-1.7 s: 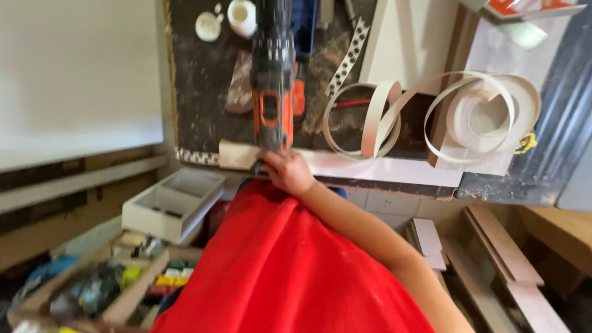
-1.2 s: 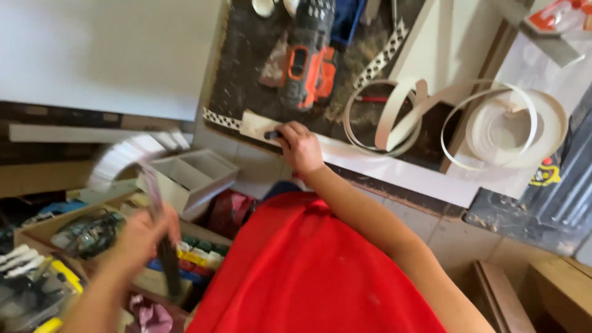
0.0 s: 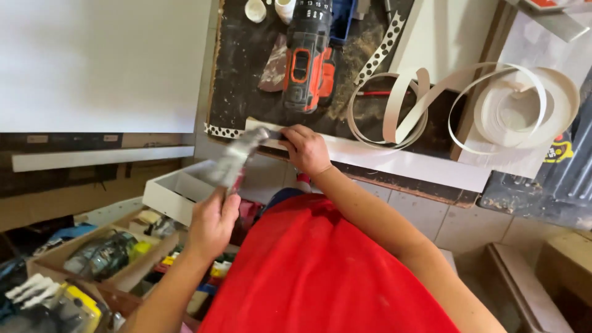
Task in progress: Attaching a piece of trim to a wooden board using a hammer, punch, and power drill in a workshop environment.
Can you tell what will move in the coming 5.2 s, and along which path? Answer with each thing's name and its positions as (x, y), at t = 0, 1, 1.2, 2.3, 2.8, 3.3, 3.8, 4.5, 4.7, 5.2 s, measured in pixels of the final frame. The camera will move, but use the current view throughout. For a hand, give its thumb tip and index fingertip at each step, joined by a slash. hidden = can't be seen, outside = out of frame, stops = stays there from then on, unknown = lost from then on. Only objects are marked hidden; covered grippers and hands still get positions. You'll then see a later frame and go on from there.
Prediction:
steel claw hammer with black grip: (231, 180) (239, 133) (245, 134) (257, 123) (248, 118) (255, 118) (212, 158) (221, 181) (220, 143) (233, 118)
black metal punch: (276, 135) (262, 147) (264, 145) (270, 138) (268, 138) (267, 138) (266, 139) (269, 143) (267, 140) (254, 136)
white edge banding strip with punched holes: (242, 135) (259, 138) (264, 140) (238, 134) (231, 131) (233, 132) (246, 134) (236, 133) (246, 135) (253, 130)
left hand: (241, 191)/(235, 196) (253, 145)/(248, 148) (259, 141)/(252, 144) (270, 133)/(258, 137) (260, 131)/(250, 133) (265, 134)/(254, 135) (214, 172)/(217, 193) (223, 190)/(221, 196) (259, 168)/(240, 151) (247, 135)/(240, 133)
right hand: (280, 137)/(280, 131) (294, 144)/(292, 145) (295, 140)/(294, 142) (279, 135)/(283, 136) (276, 135)/(278, 133) (270, 140)/(269, 128) (266, 139)/(266, 131) (269, 141)/(268, 131) (270, 141)/(268, 132) (290, 142)/(289, 140)

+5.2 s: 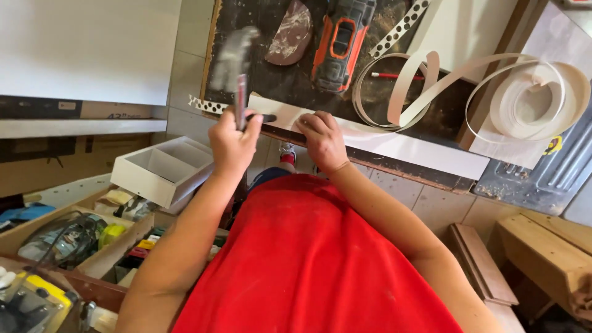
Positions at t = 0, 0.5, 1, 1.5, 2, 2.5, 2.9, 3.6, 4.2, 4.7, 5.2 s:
steel claw hammer with black grip: (241, 97) (243, 98) (248, 103) (249, 106) (246, 108) (257, 106) (255, 106) (262, 105) (202, 156) (193, 181) (181, 164)
white edge banding strip with punched holes: (259, 112) (257, 113) (259, 114) (262, 114) (260, 113) (265, 115) (264, 115) (233, 113) (245, 116) stops
left hand: (256, 117)/(249, 115) (256, 117)/(251, 116) (263, 118)/(253, 116) (266, 119)/(247, 121) (264, 119)/(248, 121) (274, 122)/(255, 124) (272, 123)/(255, 120) (269, 125)/(257, 121) (199, 175)/(205, 204) (207, 201)/(210, 198) (228, 199)/(223, 199)
right hand: (299, 127)/(296, 124) (303, 124)/(292, 122) (303, 124)/(292, 122) (301, 123)/(292, 122) (298, 125)/(292, 123) (300, 125)/(292, 124) (300, 124)/(291, 123) (266, 126)/(268, 112) (261, 126)/(265, 116) (265, 127)/(266, 118) (269, 127)/(268, 116)

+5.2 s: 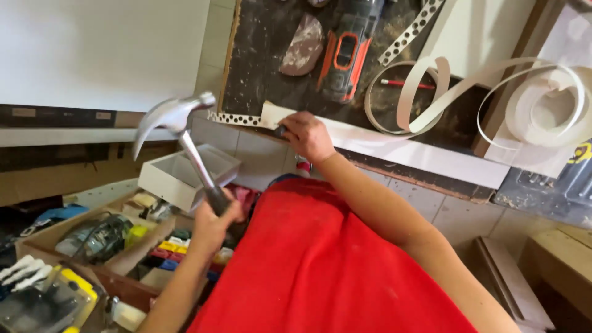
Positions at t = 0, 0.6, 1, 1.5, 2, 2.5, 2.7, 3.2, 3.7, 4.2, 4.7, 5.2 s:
steel claw hammer with black grip: (196, 162) (268, 88) (225, 82) (253, 77) (265, 79) (269, 79) (260, 84) (219, 195) (239, 173) (274, 90) (240, 82) (265, 85)
black metal punch: (281, 130) (281, 125) (265, 116) (282, 119) (289, 120) (286, 121) (285, 124) (285, 124) (282, 126) (283, 123) (273, 115) (280, 119)
white edge banding strip with punched holes: (257, 121) (255, 117) (277, 120) (275, 116) (278, 118) (251, 116) (269, 120) (252, 118) (247, 122) (254, 117) (283, 121) (276, 114)
left hand: (239, 197)/(234, 197) (286, 128)/(278, 117) (260, 117)/(255, 113) (279, 117)/(274, 115) (287, 117)/(281, 115) (290, 120)/(284, 117) (276, 130)/(269, 128) (224, 215)/(210, 208) (239, 197)/(225, 190) (287, 126)/(275, 125) (269, 118)/(261, 120) (277, 121)/(268, 125)
right hand: (281, 129)/(281, 119) (282, 125)/(282, 118) (304, 124)/(302, 125) (303, 123)/(301, 125) (303, 124)/(301, 126) (287, 121)/(286, 112) (286, 123)/(286, 114) (285, 123)/(286, 114) (283, 125)/(286, 115) (285, 124)/(286, 114) (310, 133)/(305, 128) (308, 128)/(300, 122)

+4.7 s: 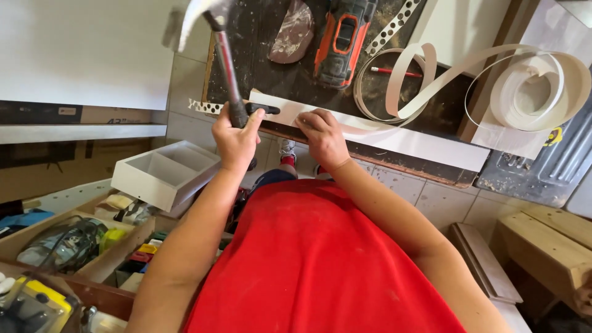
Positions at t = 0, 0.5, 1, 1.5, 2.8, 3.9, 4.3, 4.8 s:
steel claw hammer with black grip: (228, 74) (254, 77) (261, 81) (267, 86) (223, 146) (228, 68) (238, 66) (255, 62)
black metal punch: (265, 108) (271, 112) (273, 115) (272, 118) (270, 121) (254, 106) (259, 105) (264, 106)
white edge banding strip with punched holes: (273, 115) (265, 108) (267, 109) (243, 108) (249, 113) (260, 109) (264, 108) (231, 104)
left hand: (260, 112)/(252, 114) (268, 115)/(259, 119) (275, 116)/(263, 119) (279, 120)/(265, 123) (254, 184)/(230, 173) (254, 109)/(246, 106) (259, 108)/(251, 105) (269, 107)/(260, 104)
right hand: (302, 127)/(295, 121) (299, 122)/(290, 116) (298, 119)/(288, 115) (274, 116)/(271, 108) (271, 121)/(272, 110) (280, 110)/(282, 107) (280, 110)/(280, 106) (263, 106)/(260, 97)

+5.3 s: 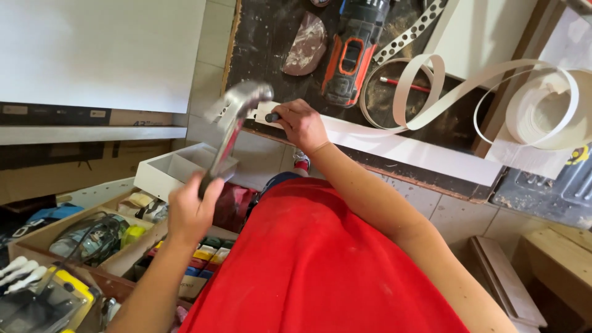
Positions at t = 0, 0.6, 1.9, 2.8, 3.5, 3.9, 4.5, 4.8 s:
steel claw hammer with black grip: (223, 153) (231, 178) (248, 83) (265, 87) (240, 119) (191, 179) (236, 147) (263, 90)
white edge banding strip with punched holes: (259, 115) (251, 116) (277, 118) (276, 115) (264, 115) (259, 114) (266, 113) (254, 111)
left hand: (222, 181)/(218, 180) (229, 199)/(214, 201) (274, 120)/(268, 115) (283, 122)/(276, 118) (249, 159)/(244, 157) (214, 209)/(205, 213) (244, 185)/(226, 185) (284, 130)/(275, 119)
right hand: (274, 118)/(274, 109) (275, 117)/(275, 111) (295, 119)/(297, 120) (292, 122)/(295, 118) (279, 123)/(278, 115) stops

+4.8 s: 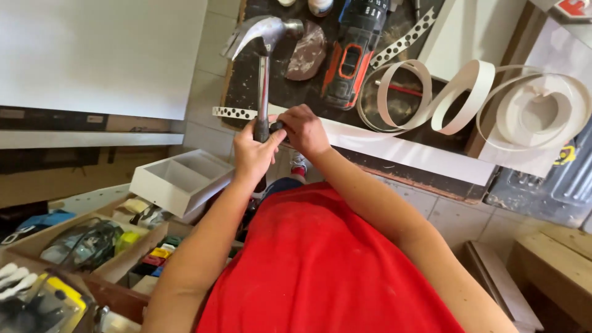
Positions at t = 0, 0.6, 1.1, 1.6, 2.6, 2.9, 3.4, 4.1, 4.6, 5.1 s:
steel claw hammer with black grip: (264, 93) (230, 84) (194, 80) (247, 79) (281, 84) (280, 85) (211, 163) (220, 155) (249, 78) (254, 75)
black metal punch: (277, 126) (270, 117) (256, 114) (275, 115) (284, 118) (282, 120) (280, 122) (280, 117) (288, 122) (311, 97)
white edge banding strip with punched holes: (253, 115) (282, 122) (277, 120) (285, 120) (289, 120) (331, 128) (267, 120) (265, 115) (269, 120) (282, 115)
left hand: (284, 131)/(275, 121) (262, 117)/(257, 113) (238, 107)/(233, 105) (270, 114)/(264, 112) (287, 116)/(275, 117) (288, 118)/(276, 116) (205, 191)/(196, 189) (221, 185)/(207, 190) (249, 89)/(229, 86) (281, 114)/(265, 100)
right hand: (279, 124)/(278, 119) (295, 120)/(296, 121) (294, 121)/(295, 122) (292, 123)/(294, 120) (290, 124)/(293, 116) (282, 118)/(280, 112) (279, 121)/(280, 114) (283, 121)/(280, 114) (285, 121)/(282, 115) (295, 103)/(293, 103)

